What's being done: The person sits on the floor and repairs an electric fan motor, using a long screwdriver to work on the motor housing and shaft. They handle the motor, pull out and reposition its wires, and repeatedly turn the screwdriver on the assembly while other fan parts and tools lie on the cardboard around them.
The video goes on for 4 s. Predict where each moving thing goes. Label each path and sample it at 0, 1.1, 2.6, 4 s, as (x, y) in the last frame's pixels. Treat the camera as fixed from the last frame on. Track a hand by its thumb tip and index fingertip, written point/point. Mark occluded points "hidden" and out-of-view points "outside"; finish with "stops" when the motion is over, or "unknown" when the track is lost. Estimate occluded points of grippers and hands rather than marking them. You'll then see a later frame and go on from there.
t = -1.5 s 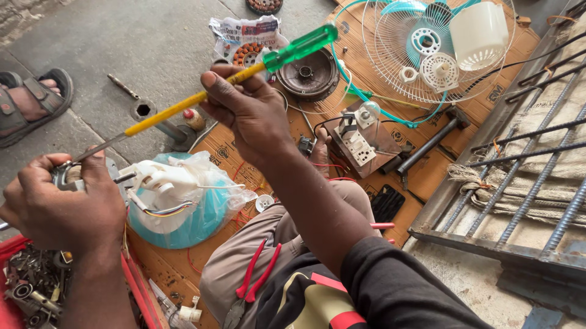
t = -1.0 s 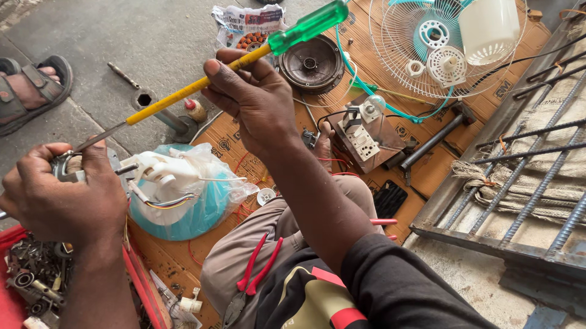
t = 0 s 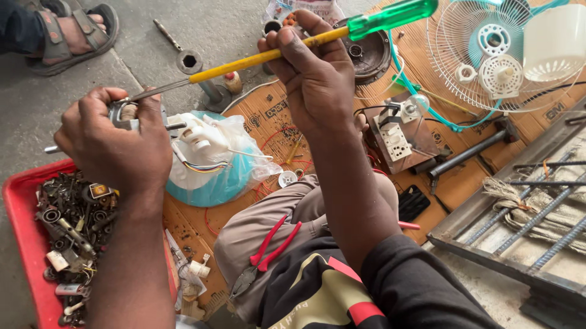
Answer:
long yellow screwdriver with green handle: (282, 52) (280, 47) (355, 61) (279, 84)
metal fan motor with copper windings: (131, 123) (117, 135) (115, 138) (80, 156)
left hand: (145, 108)/(121, 102) (141, 108)/(107, 109) (141, 112)/(111, 117) (116, 120)/(88, 127)
right hand: (293, 36)/(300, 16) (278, 34)/(277, 23) (369, 42)/outside (366, 64)/(405, 48)

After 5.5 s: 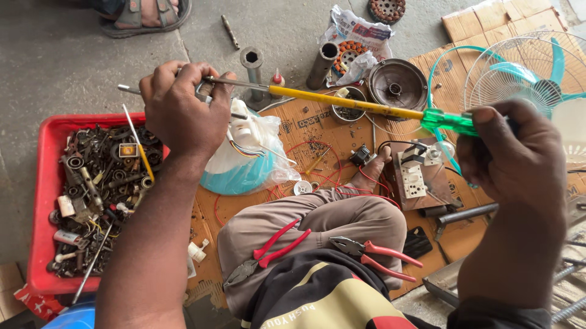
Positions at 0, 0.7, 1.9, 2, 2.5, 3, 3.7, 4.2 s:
long yellow screwdriver with green handle: (362, 106) (367, 104) (356, 81) (354, 74) (372, 60) (352, 70) (367, 78) (370, 77)
metal fan motor with copper windings: (192, 99) (197, 98) (202, 96) (202, 95) (199, 96) (199, 97) (203, 111) (204, 112)
left hand: (230, 79)/(211, 78) (231, 83)/(215, 79) (233, 72)/(215, 74) (233, 71)/(214, 73) (231, 71)/(213, 73) (217, 92)/(208, 88) (224, 100)/(214, 95) (218, 104)/(210, 96)
right hand: (490, 121)/(506, 99) (484, 119)/(491, 106) (486, 65)/(488, 56) (446, 64)/(442, 62) (402, 59)/(418, 43) (385, 69)/(399, 48) (390, 79)/(408, 59) (395, 77)/(414, 57)

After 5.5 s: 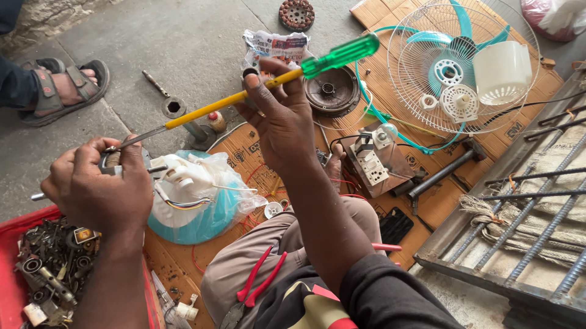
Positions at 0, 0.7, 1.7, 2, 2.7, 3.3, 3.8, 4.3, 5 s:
long yellow screwdriver with green handle: (244, 95) (250, 88) (256, 65) (140, 131) (121, 138) (240, 89) (317, 101) (282, 102) (275, 98)
metal fan motor with copper windings: (114, 168) (111, 161) (96, 165) (90, 165) (91, 163) (98, 158) (129, 149) (132, 142) (130, 143)
left hand: (129, 157)/(118, 156) (129, 142)/(115, 146) (134, 146)/(68, 135) (132, 147)/(63, 135) (116, 150)/(68, 136) (160, 169)/(76, 125) (145, 177)/(99, 126) (154, 156)/(115, 125) (153, 157)/(113, 129)
right hand: (256, 85)/(265, 64) (248, 81)/(255, 66) (224, 62)/(219, 35) (114, 141)/(126, 133) (100, 146)/(120, 146) (219, 59)/(225, 67) (349, 84)/(344, 83) (325, 80)/(323, 80) (321, 72)/(317, 71)

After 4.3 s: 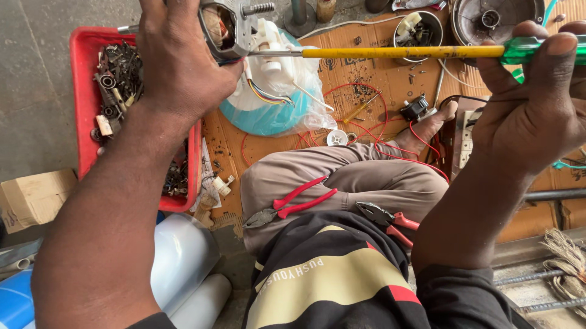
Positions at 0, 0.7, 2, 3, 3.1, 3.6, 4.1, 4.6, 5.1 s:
long yellow screwdriver with green handle: (449, 52) (435, 35) (403, 15) (404, 8) (405, 4) (386, 18) (376, 27) (385, 30) (388, 33)
metal fan motor with copper windings: (220, 25) (217, 24) (203, 1) (195, 0) outside (187, 3) (189, 11) stops
left hand: (240, 55)/outside (237, 55)/outside (231, 42)/outside (227, 50)/outside (226, 49)/outside (219, 52)/outside (217, 60)/outside (220, 61)/outside (225, 63)/outside
right hand: (559, 51)/(553, 47) (552, 28)/(542, 20) outside outside outside outside (407, 7)/outside (413, 6)/outside (415, 13)/outside

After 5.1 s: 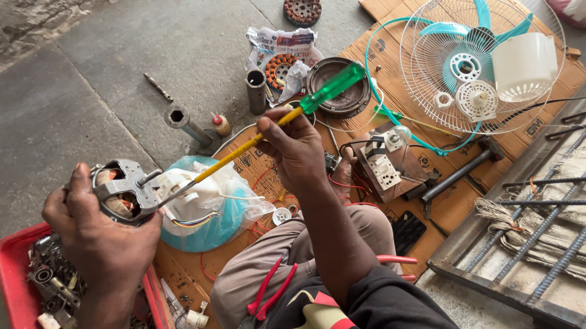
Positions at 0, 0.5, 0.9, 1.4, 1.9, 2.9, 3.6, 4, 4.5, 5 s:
long yellow screwdriver with green handle: (260, 138) (263, 138) (267, 135) (267, 129) (267, 130) stops
right hand: (268, 122)/(270, 108) (270, 127)/(273, 113) (276, 129)/(279, 111) (276, 132)/(281, 110) (273, 134)/(279, 110) (273, 133)/(276, 108) (275, 132)/(280, 109) (272, 130)/(279, 109) (271, 130)/(276, 108) (270, 128)/(271, 109)

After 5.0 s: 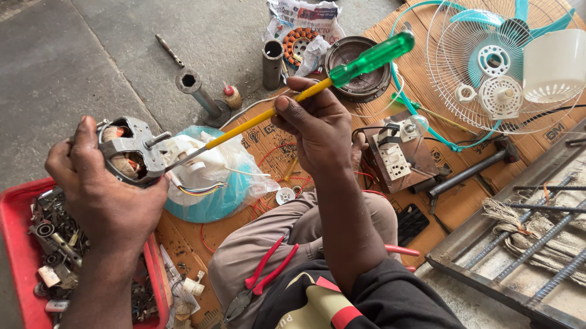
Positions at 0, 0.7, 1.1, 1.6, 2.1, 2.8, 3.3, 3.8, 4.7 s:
right hand: (287, 101)/(291, 81) (290, 105)/(297, 82) (287, 98)/(294, 80) (286, 98)/(294, 84) (284, 97)/(293, 86) (294, 116)/(304, 88) (294, 110)/(307, 84) (293, 108)/(305, 85) (292, 113)/(306, 92)

